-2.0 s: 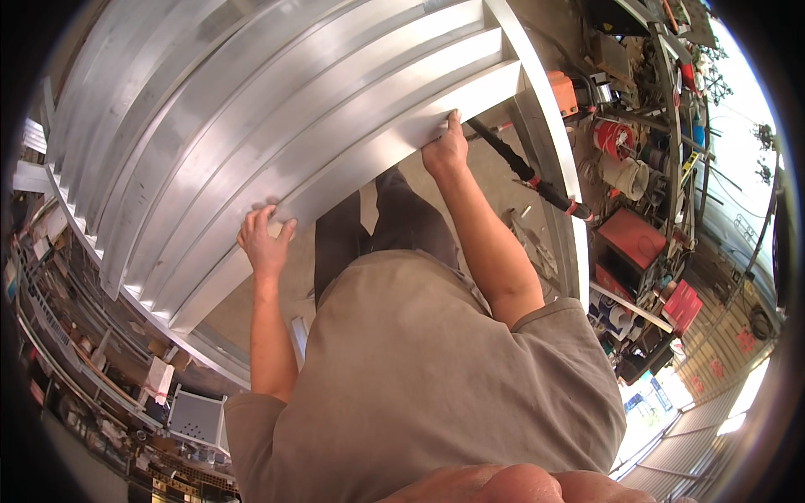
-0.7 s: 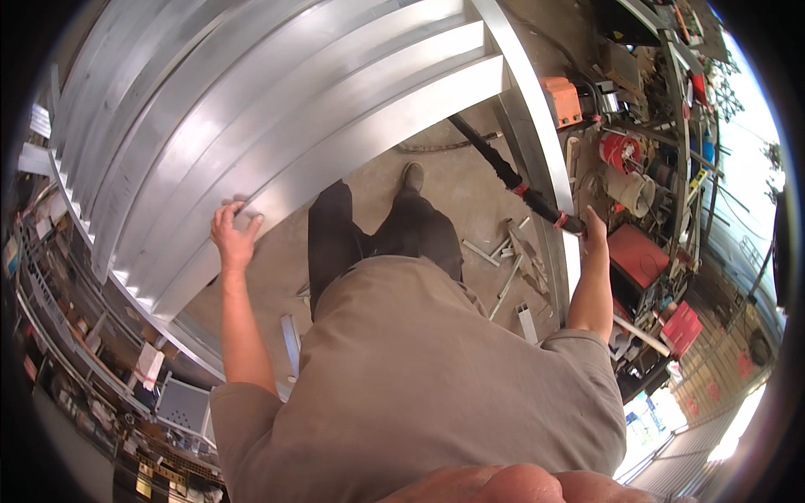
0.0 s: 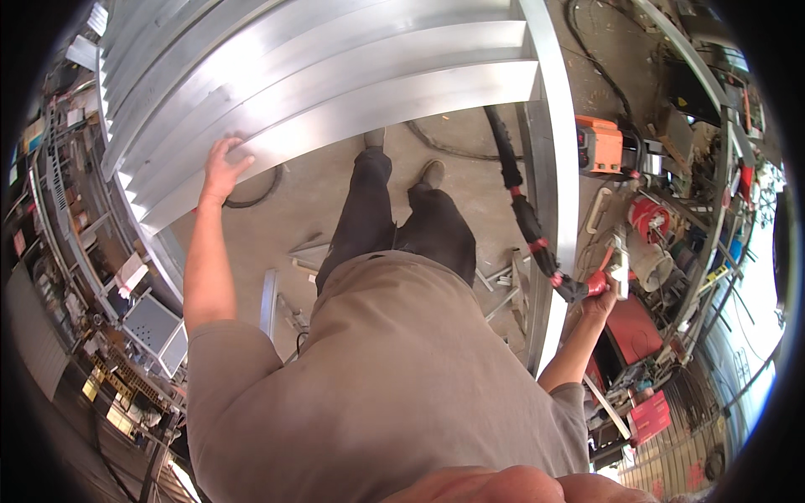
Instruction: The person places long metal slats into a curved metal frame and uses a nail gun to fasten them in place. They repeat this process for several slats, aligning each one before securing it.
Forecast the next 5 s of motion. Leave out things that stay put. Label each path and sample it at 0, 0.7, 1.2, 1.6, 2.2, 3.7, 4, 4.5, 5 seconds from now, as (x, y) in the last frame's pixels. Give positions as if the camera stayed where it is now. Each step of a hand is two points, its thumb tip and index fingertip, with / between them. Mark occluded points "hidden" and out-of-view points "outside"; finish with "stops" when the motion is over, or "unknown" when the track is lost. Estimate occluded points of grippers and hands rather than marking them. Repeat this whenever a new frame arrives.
handheld welding gun with red-taped grip: (614, 270) (758, 276) (674, 85) (587, 41) (562, 24) (549, 16) (549, 15) (552, 15) (546, 8)
long aluminum slat: (317, 128) (323, 133) (319, 140) (312, 143) (300, 146) hidden (289, 152) stops
right hand: (608, 274)/(606, 271) (735, 294)/(744, 237) (643, 121)/(651, 105) (578, 69)/(593, 71) (562, 54)/(576, 55) (554, 48)/(570, 52) (555, 47)/(572, 51) (562, 50)/(580, 56) (551, 41)/(574, 51)

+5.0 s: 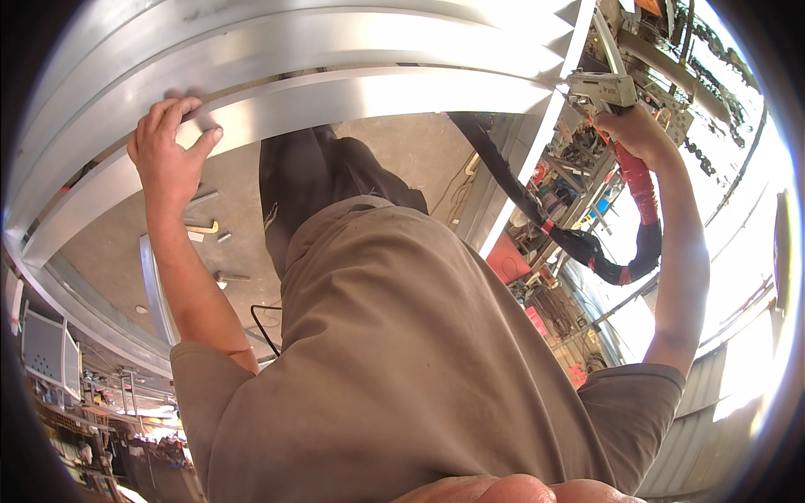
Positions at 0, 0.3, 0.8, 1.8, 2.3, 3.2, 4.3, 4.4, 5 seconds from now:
handheld welding gun with red-taped grip: (608, 93) (605, 93) (601, 86) (660, 149) (554, 201) (485, 220) hidden hidden hidden
long aluminum slat: (259, 114) (259, 114) (259, 115) (257, 114) (280, 83) (237, 90) stops
long aluminum slat with a dark patch: hidden hidden hidden hidden hidden hidden (370, 44) (373, 96) (357, 257)
right hand: (598, 120)/(603, 129) (596, 122)/(602, 132) (597, 115)/(601, 119) (643, 167)/(642, 168) (541, 202)/(540, 202) (485, 208)/(480, 212) (586, 124)/(577, 99) (586, 135)/(577, 112) (571, 211)/(563, 185)

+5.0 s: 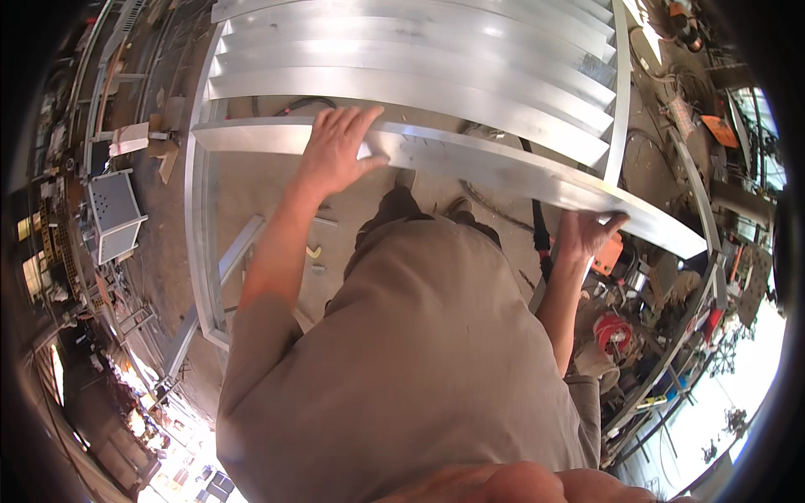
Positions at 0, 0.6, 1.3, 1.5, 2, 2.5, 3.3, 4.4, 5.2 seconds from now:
long aluminum slat with a dark patch: (434, 151) (385, 133) (386, 126) (385, 133) (395, 137) (403, 124) (381, 150) (425, 135) (420, 134)
left hand: (379, 156)/(378, 109) (334, 118)/(335, 98) (330, 136)/(333, 111) (331, 137)/(331, 116) (337, 120)/(335, 119) (340, 112)/(333, 108) (329, 149)/(334, 131) (355, 133)/(370, 97) (355, 134)/(374, 98)
right hand: (627, 215)/(616, 189) (606, 190)/(586, 167) (584, 166)/(574, 164) (594, 167)/(580, 165) (572, 175)/(572, 171) (601, 171)/(597, 162) (564, 189)/(556, 186) (523, 136)/(523, 177) (524, 137)/(525, 181)

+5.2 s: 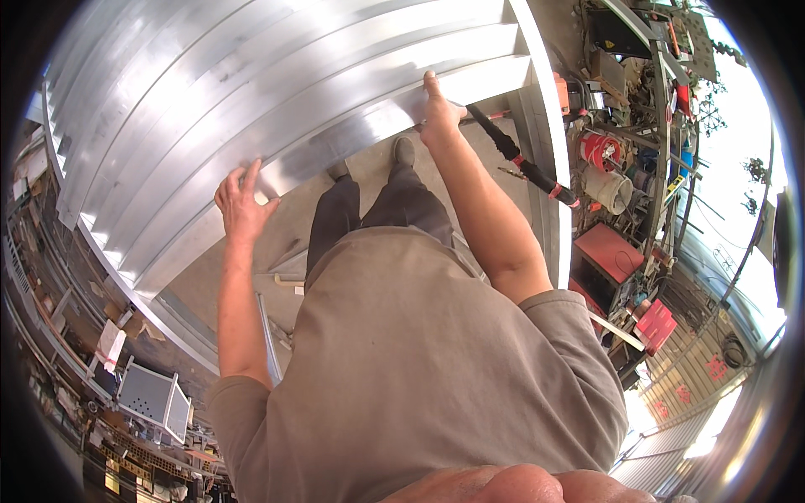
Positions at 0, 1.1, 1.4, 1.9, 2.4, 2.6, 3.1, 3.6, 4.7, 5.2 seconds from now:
handheld welding gun with red-taped grip: hidden (572, 208) (569, 207) (626, 201) (722, 185) (716, 163) (632, 55) (560, 31) (545, 30) (543, 29)
left hand: (273, 201)/(259, 160) (261, 208)/(245, 163) (257, 211)/(242, 166) (258, 207)/(244, 163) (265, 207)/(250, 163) (266, 207)/(250, 165) (268, 204)/(255, 163) stops
right hand: (428, 75)/(454, 109) (565, 186)/(557, 193) (551, 186)/(544, 195) (616, 204)/(612, 200) (696, 195)/(705, 170) (695, 167)/(700, 140) (625, 78)/(621, 68) (561, 55)/(564, 53) (553, 54)/(558, 54) (550, 54)/(555, 54)

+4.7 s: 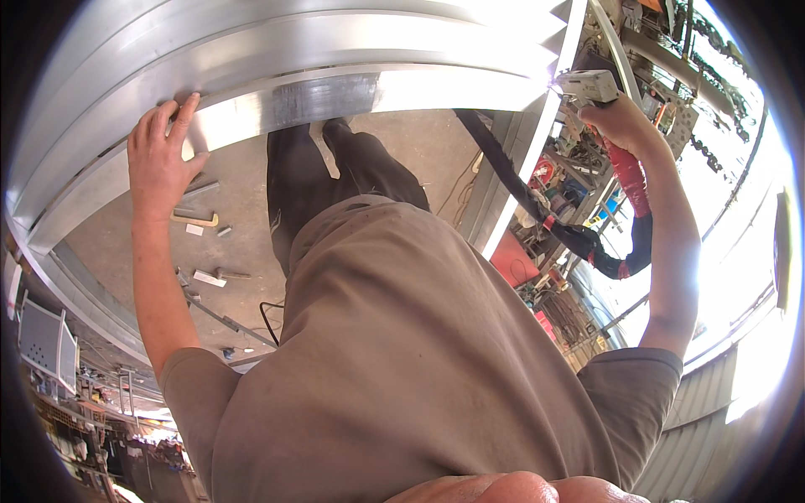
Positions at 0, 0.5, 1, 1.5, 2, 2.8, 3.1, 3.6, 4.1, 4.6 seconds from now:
handheld welding gun with red-taped grip: (591, 89) (591, 88) (595, 89) (598, 92) (623, 171) (494, 210) (484, 226) hidden hidden hidden
long aluminum slat with a dark patch: (270, 107) (271, 107) (271, 109) (273, 108) (276, 97) (260, 95) stops
long aluminum slat: hidden hidden hidden hidden hidden hidden hidden hidden outside (382, 172)
left hand: (191, 151)/(195, 95) (191, 152)/(194, 94) (191, 152)/(195, 94) (191, 152)/(194, 94) (192, 153)/(189, 93) (270, 1)/outside unknown
right hand: (585, 115)/(587, 115) (583, 114)/(584, 114) (586, 113)/(591, 117) (592, 118)/(592, 117) (609, 178)/(605, 178) (489, 196)/(485, 199) (481, 211)/(477, 215) (552, 189)/(562, 189) (653, 126)/(653, 107) (619, 190)/(609, 154)

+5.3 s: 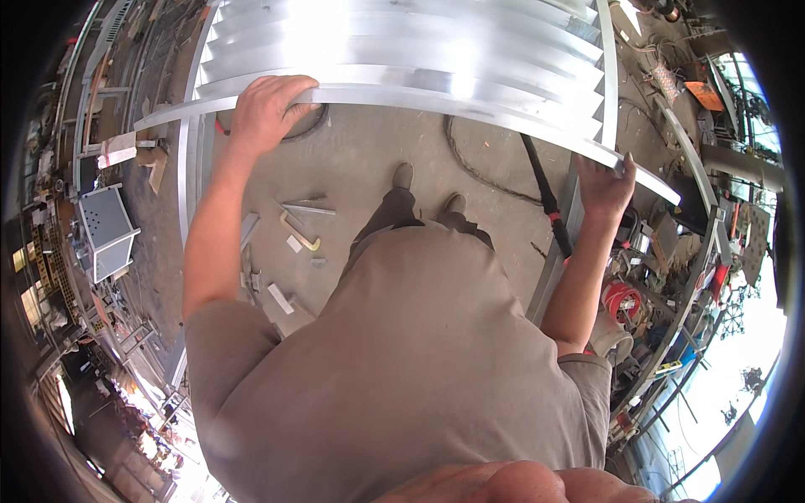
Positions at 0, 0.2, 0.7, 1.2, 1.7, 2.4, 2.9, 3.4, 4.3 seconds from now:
long aluminum slat: (409, 97) (385, 102) (381, 115) (382, 18) (322, 87) (390, 118) (433, 119) (439, 118) (454, 128)
left hand: (309, 103)/(312, 82) (308, 106)/(304, 88) (327, 107)/(314, 94) outside/(372, 11) (252, 74)/(282, 68) (320, 118)/(301, 122) (388, 130)/(391, 97) (387, 128)/(387, 98) (376, 125)/(375, 97)
right hand: (627, 157)/(608, 142) (607, 143)/(582, 140) (562, 146)/(549, 145) (443, 22)/(454, 2) (491, 123)/(500, 108) (476, 133)/(486, 124) (465, 129)/(476, 122) (556, 195)/(568, 186) (566, 281)/(555, 279)

